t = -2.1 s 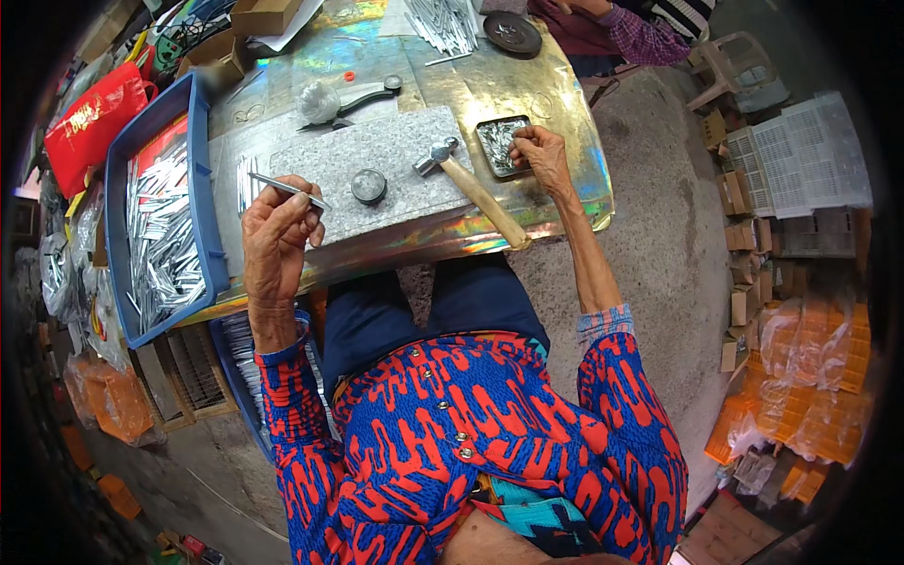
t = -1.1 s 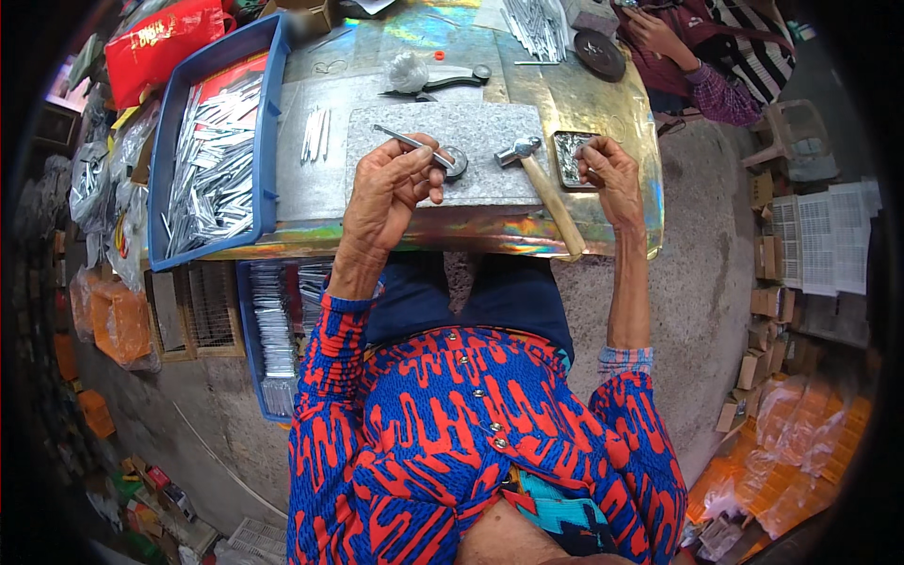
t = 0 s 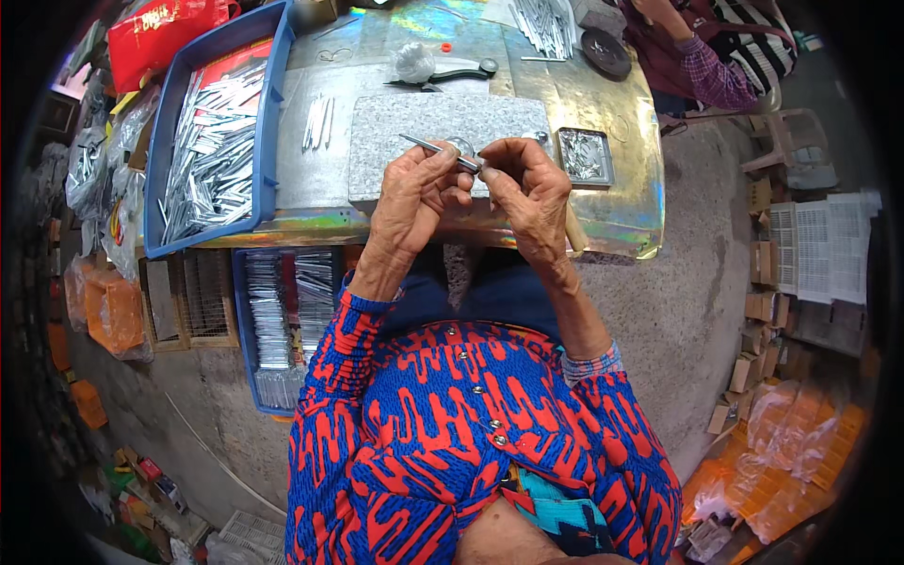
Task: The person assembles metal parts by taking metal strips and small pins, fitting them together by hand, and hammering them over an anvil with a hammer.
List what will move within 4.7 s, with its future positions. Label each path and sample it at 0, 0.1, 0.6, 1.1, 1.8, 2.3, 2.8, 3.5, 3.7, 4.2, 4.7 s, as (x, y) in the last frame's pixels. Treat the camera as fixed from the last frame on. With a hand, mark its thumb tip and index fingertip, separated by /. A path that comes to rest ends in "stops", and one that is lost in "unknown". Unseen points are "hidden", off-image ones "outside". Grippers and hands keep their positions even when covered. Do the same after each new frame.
ball-peen hammer with wooden handle: (569, 219) (569, 219) (569, 219) (569, 219) (569, 219) (569, 219) (569, 219) (569, 219) (545, 182) (567, 114) (542, 154)
slim silver metal strip piece: (441, 151) (441, 149) (438, 151) (422, 124) (432, 109) (451, 114) (458, 126) (464, 148) stops
left hand: (445, 149)/(455, 151) (444, 147)/(454, 148) (449, 152)/(449, 148) (444, 131)/(444, 130) (446, 120)/(449, 123) (457, 128)/(455, 130) (461, 135)/(457, 135) stops
right hand: (491, 171)/(487, 158) (490, 169)/(488, 155) (491, 172)/(486, 158) (474, 158)/(472, 137) (558, 165)/(556, 148) (548, 152)/(545, 135) (463, 104)/(454, 125) (549, 179)/(567, 171) (552, 210)/(562, 208) (570, 163)/(580, 145) (552, 181)/(564, 174)

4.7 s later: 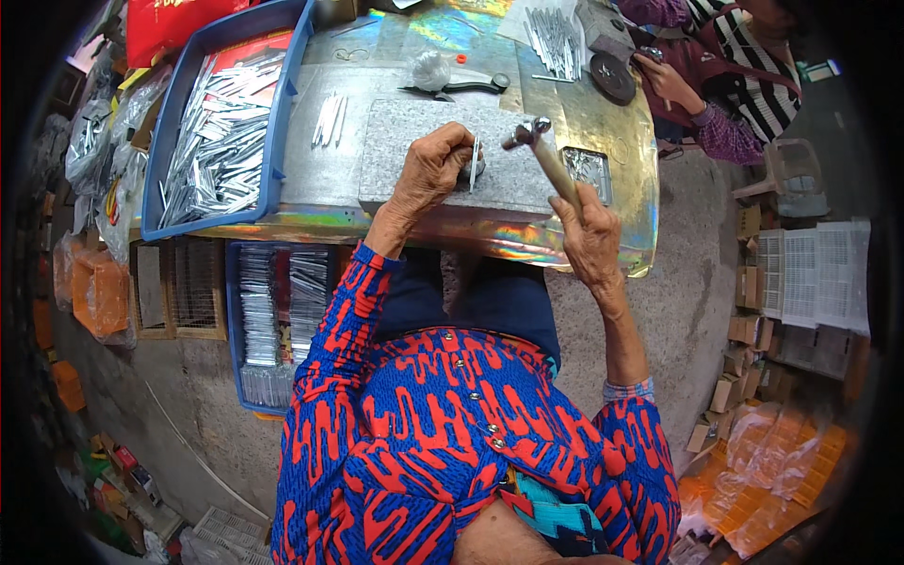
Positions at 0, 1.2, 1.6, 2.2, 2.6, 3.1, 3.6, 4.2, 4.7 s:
ball-peen hammer with wooden handle: (557, 174) hidden hidden hidden (559, 214) stops
slim silver metal strip piece: (475, 164) (502, 153) (455, 154) (357, 126) (321, 118) stops
slim silver metal strip piece: hidden hidden hidden hidden hidden hidden hidden (336, 139) (434, 155)
left hand: (474, 148)/(473, 150) (496, 170)/(494, 177) (458, 168)/(453, 176) (313, 128)/(311, 126) (248, 145)/(252, 141) (254, 157)/(256, 156) (200, 148)/(197, 146) (335, 196)/(328, 181) (465, 188)/(460, 172)
right hand: (557, 199)/(569, 194) (522, 141)/(499, 144) (522, 128)/(490, 139) (544, 176)/(529, 173) (561, 177)/(548, 171) (585, 184)/(572, 179) (597, 175)/(592, 172) stops

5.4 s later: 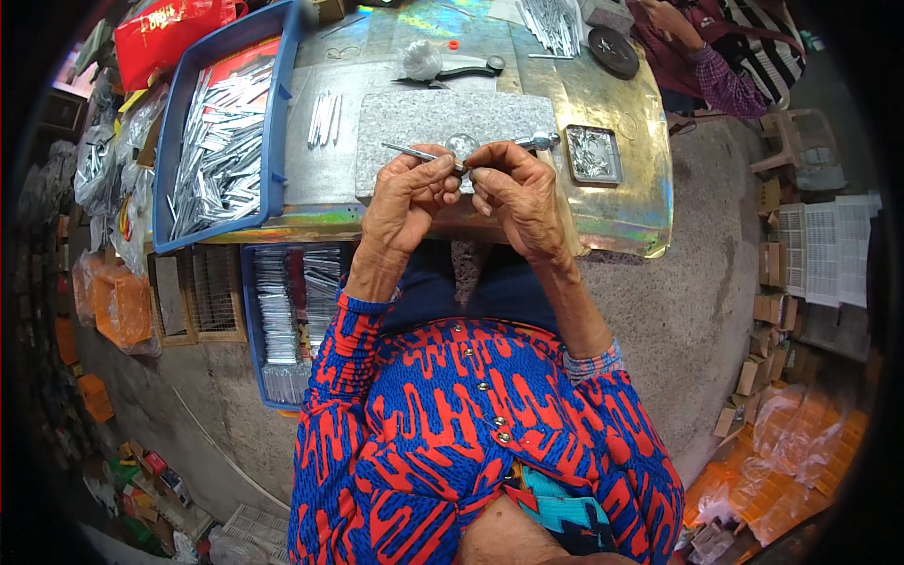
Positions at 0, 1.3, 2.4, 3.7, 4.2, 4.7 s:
ball-peen hammer with wooden handle: (562, 205) (562, 205) (562, 205) (562, 205) (562, 205) (554, 156)
slim silver metal strip piece: (422, 155) (425, 158) (435, 111) (470, 138) (471, 149) (471, 149)
left hand: (440, 157)/(445, 154) (458, 171)/(460, 167) (455, 124)/(457, 128) (463, 136)/(460, 135) (462, 135)/(466, 133) (462, 137)/(468, 137)
right hand: (479, 170)/(471, 163) (481, 184)/(482, 168) (506, 167)/(508, 155) (471, 154)/(474, 146) (548, 187)/(570, 176) (557, 185)/(562, 173)

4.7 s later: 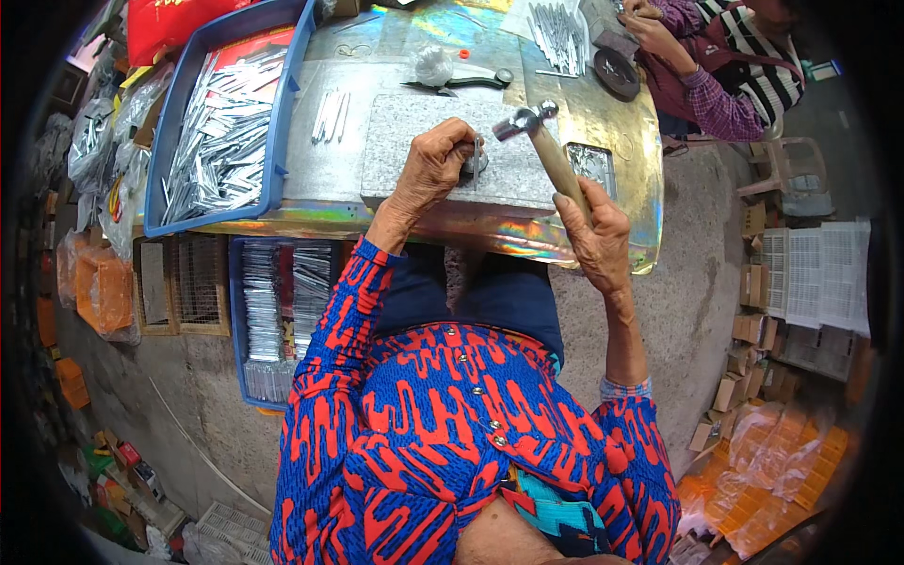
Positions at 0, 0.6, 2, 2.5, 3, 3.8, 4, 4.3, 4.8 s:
ball-peen hammer with wooden handle: (559, 171) (560, 173) hidden hidden (549, 200) stops
slim silver metal strip piece: (476, 158) (475, 160) (488, 142) (393, 105) (359, 109) (319, 115) stops
slim silver metal strip piece: hidden hidden hidden hidden hidden hidden hidden (209, 134) (310, 156)
left hand: (469, 145)/(475, 146) (469, 145)/(472, 143) (483, 163)/(483, 175) (400, 132)/(399, 140) (336, 120)/(334, 122) (236, 159)/(237, 159) (238, 156)/(241, 153) (217, 137)/(215, 135) (291, 152)/(299, 147)
right hand: (561, 199)/(565, 187) (561, 201)/(572, 181) (523, 119)/(494, 126) (525, 128)/(501, 130) (532, 164)/(523, 161) (576, 169)/(567, 162) (609, 172)/(601, 164) (597, 168)/(593, 164) (584, 161)/(589, 159)

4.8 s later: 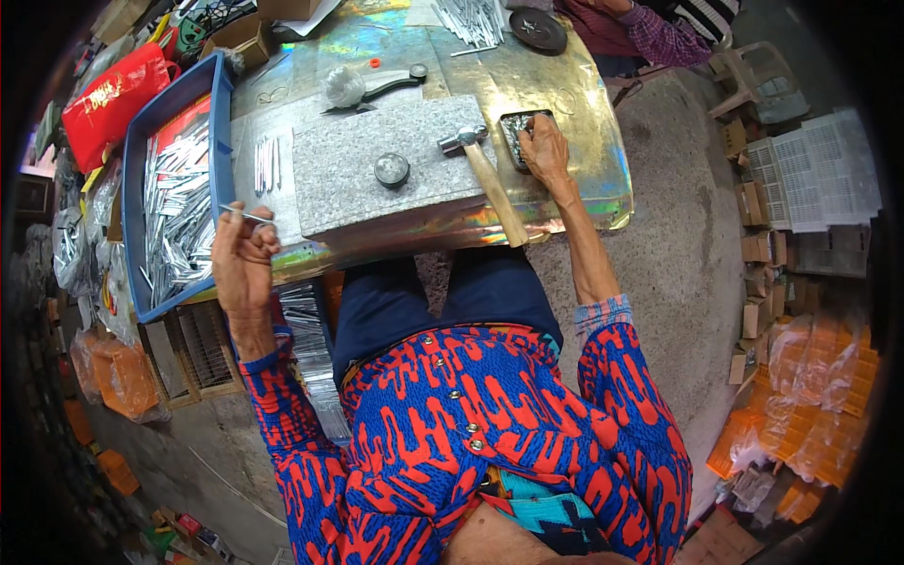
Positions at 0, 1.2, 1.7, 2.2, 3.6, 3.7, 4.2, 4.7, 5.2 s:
slim silver metal strip piece: (247, 215) (393, 188) (406, 155) (403, 171) (381, 175) (383, 176) (370, 176) (351, 144) (362, 132)
small metal pin: hidden hidden (460, 150) (444, 197) (423, 199) (424, 198) (417, 191) hidden hidden
left hand: (229, 216)/(236, 210) (402, 198)/(403, 189) (422, 164)/(423, 161) (413, 180)/(417, 174) (393, 183)/(401, 173) (398, 185)/(402, 176) (397, 181)/(398, 175) (375, 148)/(376, 147) (383, 147)/(386, 146)
right hand: (526, 129)/(532, 125) (539, 138)/(539, 147) (473, 171)/(475, 167) (451, 187)/(452, 181) (435, 191)/(436, 178) (434, 194)/(437, 181) (426, 187)/(428, 179) (420, 182)/(414, 161) (460, 177)/(457, 159)

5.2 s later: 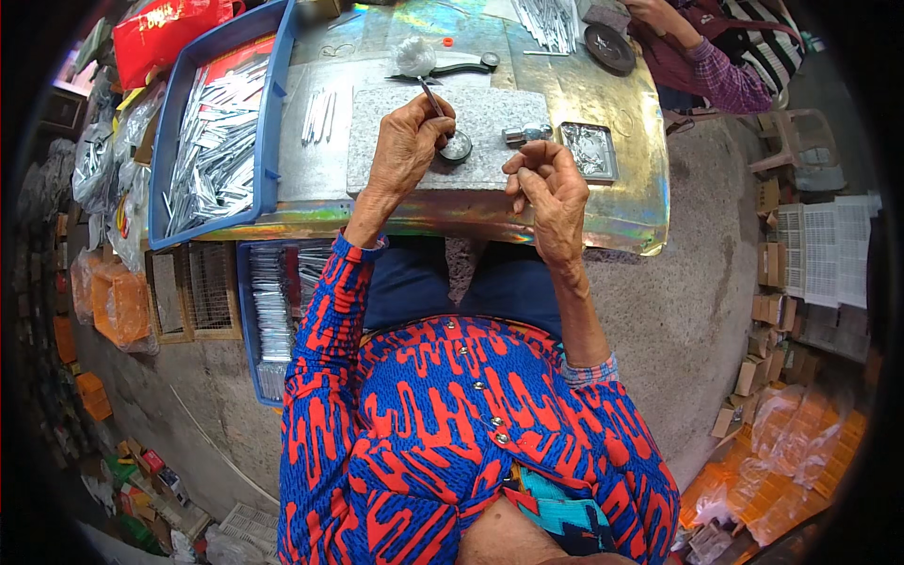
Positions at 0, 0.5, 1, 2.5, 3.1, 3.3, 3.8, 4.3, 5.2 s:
ball-peen hammer with wooden handle: (540, 177) (540, 177) (540, 177) (578, 144) (546, 177) (542, 187) hidden hidden hidden
slim silver metal strip piece: (434, 103) (459, 121) (460, 133) (463, 148) (461, 139) (442, 116) (448, 106) (478, 129) (480, 143)
left hand: (451, 122)/(455, 122) (458, 131)/(459, 129) (455, 132)/(460, 130) (456, 133)/(464, 131) (456, 131)/(464, 129) (448, 120)/(452, 117) (448, 126)/(449, 131) (466, 162)/(463, 172) (473, 179)/(472, 173)
right hand: (523, 170)/(524, 152) (497, 126)/(488, 110) (461, 149)/(458, 134) (567, 177)/(577, 155) (555, 191)/(544, 211) (551, 198)/(556, 214) (471, 130)/(468, 109) (500, 108)/(470, 119) (483, 99)/(468, 127)

